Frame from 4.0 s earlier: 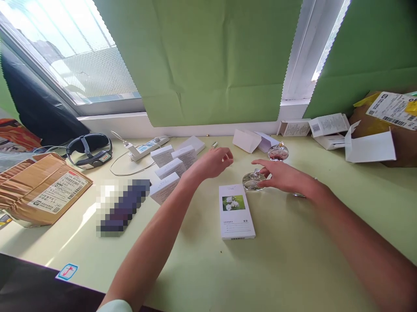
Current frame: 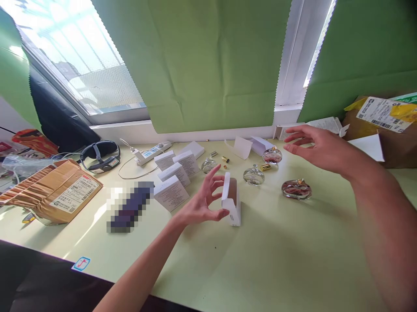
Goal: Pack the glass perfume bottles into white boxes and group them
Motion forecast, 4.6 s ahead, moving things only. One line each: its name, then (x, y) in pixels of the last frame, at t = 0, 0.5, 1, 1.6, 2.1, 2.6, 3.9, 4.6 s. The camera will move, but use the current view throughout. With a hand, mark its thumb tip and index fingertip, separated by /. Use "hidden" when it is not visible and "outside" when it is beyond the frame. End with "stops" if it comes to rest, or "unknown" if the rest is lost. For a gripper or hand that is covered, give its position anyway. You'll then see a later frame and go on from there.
white printed perfume box: (231, 200) (243, 220) (251, 230) stops
plain white cardboard insert: (241, 147) (241, 147) (242, 147) (265, 155) (264, 149) (257, 162) (262, 154) (256, 157)
left hand: (228, 215)/(219, 165) (232, 208)/(242, 189) (235, 157)/(240, 150) (255, 160)/(255, 160) (266, 176)/(265, 146) (267, 196)/(260, 132) (261, 187)/(254, 127) (246, 157)/(249, 129)
right hand: (285, 146)/(284, 134) (289, 143)/(288, 132) (288, 143)/(287, 132) (277, 144)/(264, 134) (267, 144)/(255, 135) (262, 167)/(252, 137) (272, 148)/(260, 138) (262, 163)/(251, 144)

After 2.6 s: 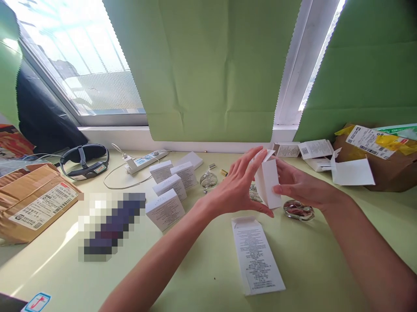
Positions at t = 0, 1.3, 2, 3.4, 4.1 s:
white printed perfume box: (257, 257) (257, 257) (257, 257) (255, 210) (254, 215)
plain white cardboard insert: (268, 181) (272, 173) (265, 176) (272, 165) (256, 183)
left hand: (276, 219)/(271, 151) (270, 209)/(266, 146) (256, 175)/(258, 146) (251, 200)/(254, 196) (245, 208)/(256, 200)
right hand: (272, 187)/(259, 154) (280, 168)/(266, 156) (271, 182)/(257, 161) (280, 173)/(269, 159) (271, 192)/(262, 175)

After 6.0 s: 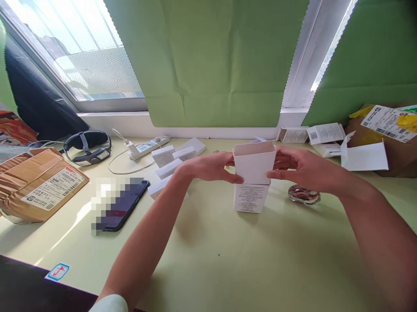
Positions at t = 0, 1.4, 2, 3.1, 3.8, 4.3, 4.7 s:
white printed perfume box: (251, 198) (251, 188) (253, 189) (253, 189) (254, 190) (241, 192) (242, 209)
plain white cardboard insert: (254, 164) (253, 165) (257, 167) (255, 175) (255, 178) hidden hidden
left hand: (243, 183)/(257, 171) (249, 165)/(250, 168) (252, 166)/(247, 171) (252, 179)/(262, 172) (253, 183)/(265, 177) (243, 180)/(253, 174) (238, 189)/(239, 188)
right hand: (270, 176)/(257, 155) (269, 165)/(260, 161) (271, 152)/(267, 160) (262, 171)/(262, 176) (265, 176)/(267, 182) unknown

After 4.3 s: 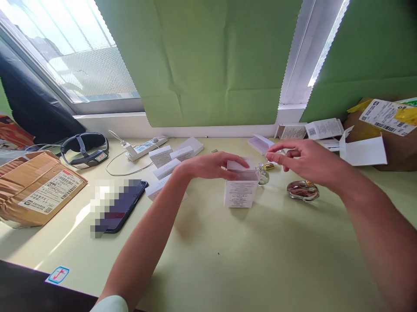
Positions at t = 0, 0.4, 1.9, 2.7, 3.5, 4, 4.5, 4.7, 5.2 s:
white printed perfume box: (240, 190) (241, 207) stops
clear round glass perfume bottle: (262, 177) (262, 177) (262, 177) (262, 177) (251, 179) stops
silver bottle cap: (214, 151) (214, 151) hidden (245, 134) (249, 160) (253, 169) stops
left hand: (241, 178)/(251, 171) (237, 186)/(238, 185) unknown

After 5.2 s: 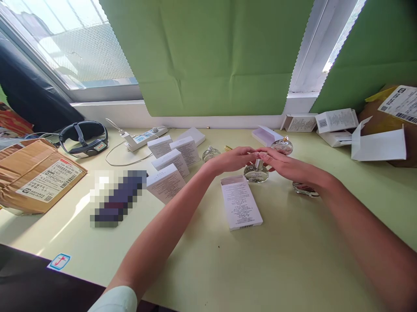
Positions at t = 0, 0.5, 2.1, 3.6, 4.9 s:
white printed perfume box: (241, 204) (241, 204) (241, 204) (259, 171) (262, 175)
clear round glass perfume bottle: (256, 173) (256, 173) (256, 173) (280, 139) (264, 155)
silver bottle cap: (259, 163) (258, 163) (258, 163) (296, 113) (272, 138)
right hand: (262, 153)/(253, 151) (261, 154)/(254, 145) (261, 156)/(254, 148) (291, 139)/(301, 99) (273, 151)/(263, 130)

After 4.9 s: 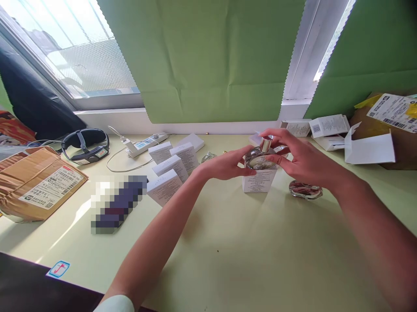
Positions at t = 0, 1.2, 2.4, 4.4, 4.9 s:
clear round glass perfume bottle: (260, 160) hidden (258, 169) hidden hidden
silver bottle cap: (267, 144) hidden (260, 168) hidden hidden
right hand: (268, 156)/(258, 137) (263, 164)/(257, 170) (270, 160)/(271, 166) (269, 169)/(262, 164) (269, 171)/(261, 163)

